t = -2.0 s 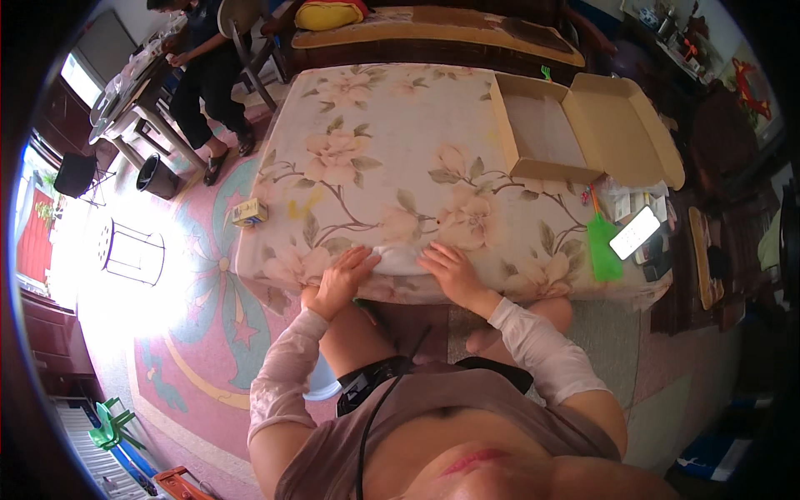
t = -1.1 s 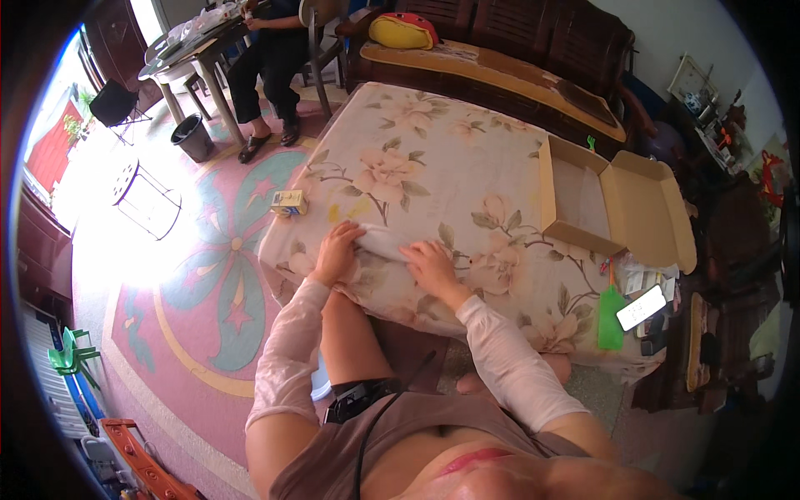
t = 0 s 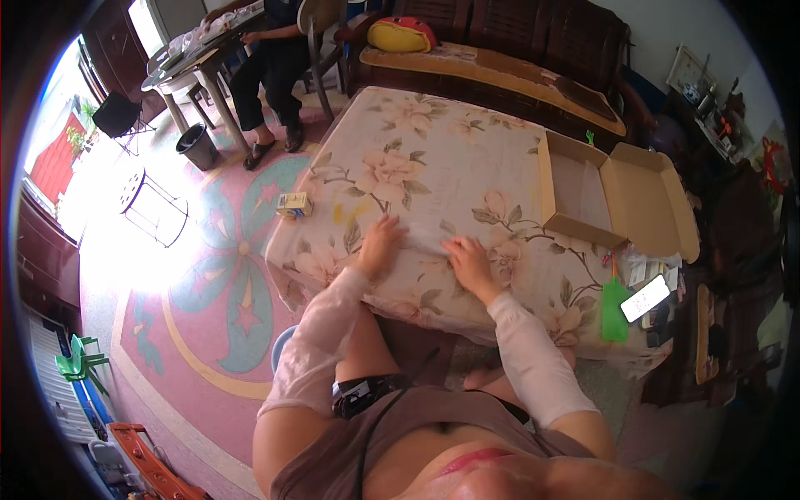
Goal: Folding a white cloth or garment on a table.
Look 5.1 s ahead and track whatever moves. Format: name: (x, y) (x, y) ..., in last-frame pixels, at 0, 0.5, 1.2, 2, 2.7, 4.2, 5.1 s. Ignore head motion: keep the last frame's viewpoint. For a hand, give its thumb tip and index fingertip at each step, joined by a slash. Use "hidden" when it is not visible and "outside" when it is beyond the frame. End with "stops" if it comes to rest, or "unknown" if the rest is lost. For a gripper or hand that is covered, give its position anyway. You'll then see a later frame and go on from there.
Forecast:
white cloth: (424, 240) (444, 265) (469, 290) (488, 272) (504, 249) (468, 299) (474, 256)
left hand: (400, 242)/(404, 232) (417, 276)/(424, 262) (439, 294)/(449, 282) (458, 276)/(468, 263) (473, 254)/(487, 238) (447, 319)/(462, 303) (451, 261)/(462, 247)
right hand: (451, 258)/(443, 247) (476, 279)/(465, 270) (499, 309)/(491, 298) (513, 293)/(507, 280) (528, 263)/(523, 251) (496, 323)/(496, 308) (487, 275)/(490, 261)

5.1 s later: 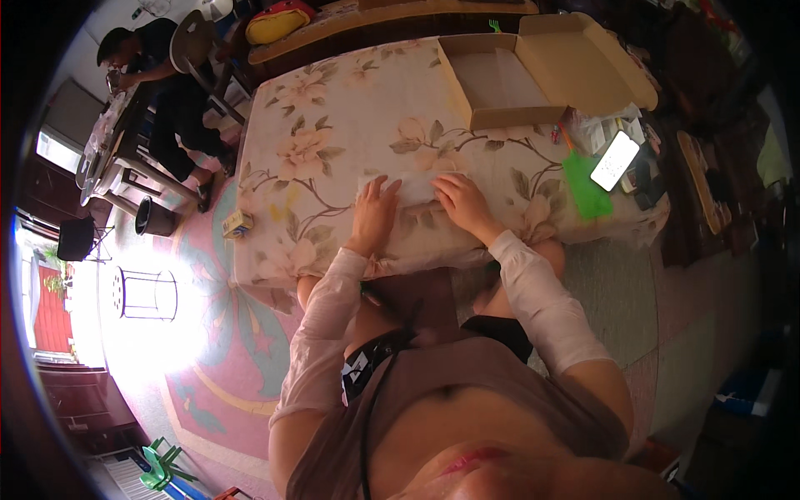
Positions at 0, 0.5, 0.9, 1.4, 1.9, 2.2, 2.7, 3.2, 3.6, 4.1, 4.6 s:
white cloth: (415, 189) (406, 186) (401, 162) (409, 221) (402, 178) (412, 232) (409, 170) (448, 217) (463, 157) (477, 220) (480, 164)
left hand: (396, 203)/(399, 186) (407, 204)/(409, 183) (395, 176)/(395, 159) (398, 241)/(401, 216) (394, 188)/(392, 169) (399, 248)/(403, 224) (403, 183)/(400, 164) (432, 239)/(438, 214) (451, 174)/(451, 152) (459, 234)/(468, 211) (469, 176)/(472, 155)
right hand: (436, 201)/(433, 186) (432, 200)/(417, 184) (420, 169)/(411, 160) (430, 238)/(418, 225) (417, 185)/(411, 173) (432, 245)/(424, 234) (425, 177)/(419, 167) (467, 230)/(460, 221) (476, 163)/(472, 154) (495, 229)/(490, 218) (496, 172)/(494, 162)

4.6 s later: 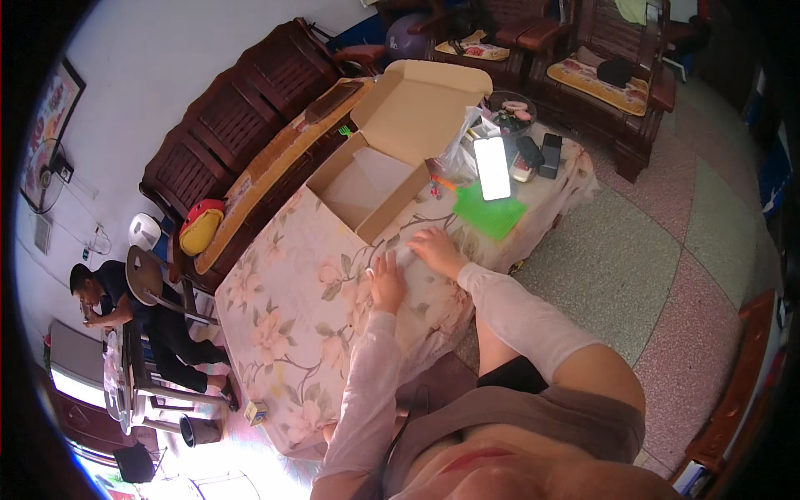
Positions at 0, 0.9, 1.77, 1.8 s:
white cloth: (401, 257) (366, 287) (339, 319) (340, 317)
left hand: (400, 272)/(392, 254) (364, 300)/(357, 285) (338, 334)/(329, 319) (338, 334)/(330, 319)
right hand: (416, 255)/(409, 248) (380, 285)/(373, 278) (355, 319)/(347, 313) (354, 319)/(346, 312)

